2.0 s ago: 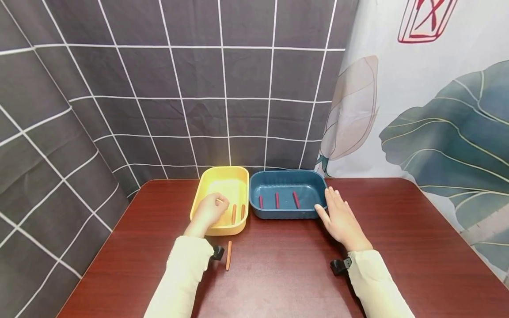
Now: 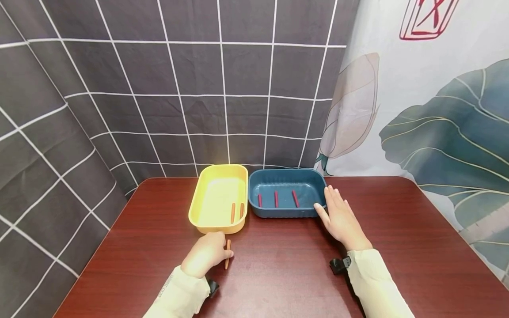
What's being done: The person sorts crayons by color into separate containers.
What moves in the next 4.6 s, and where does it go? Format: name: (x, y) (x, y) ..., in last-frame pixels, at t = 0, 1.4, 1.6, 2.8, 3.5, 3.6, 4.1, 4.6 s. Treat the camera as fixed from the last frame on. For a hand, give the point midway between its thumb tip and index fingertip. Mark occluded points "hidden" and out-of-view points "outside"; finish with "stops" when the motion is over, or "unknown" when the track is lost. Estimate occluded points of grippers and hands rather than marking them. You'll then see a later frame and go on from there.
orange crayon: (227, 254) (237, 243) (236, 236) (223, 207) (222, 205) (223, 206) (221, 210) (221, 213)
left hand: (230, 257) (237, 246) (237, 241) (225, 204) (225, 203) (226, 204) (224, 212) (222, 212)

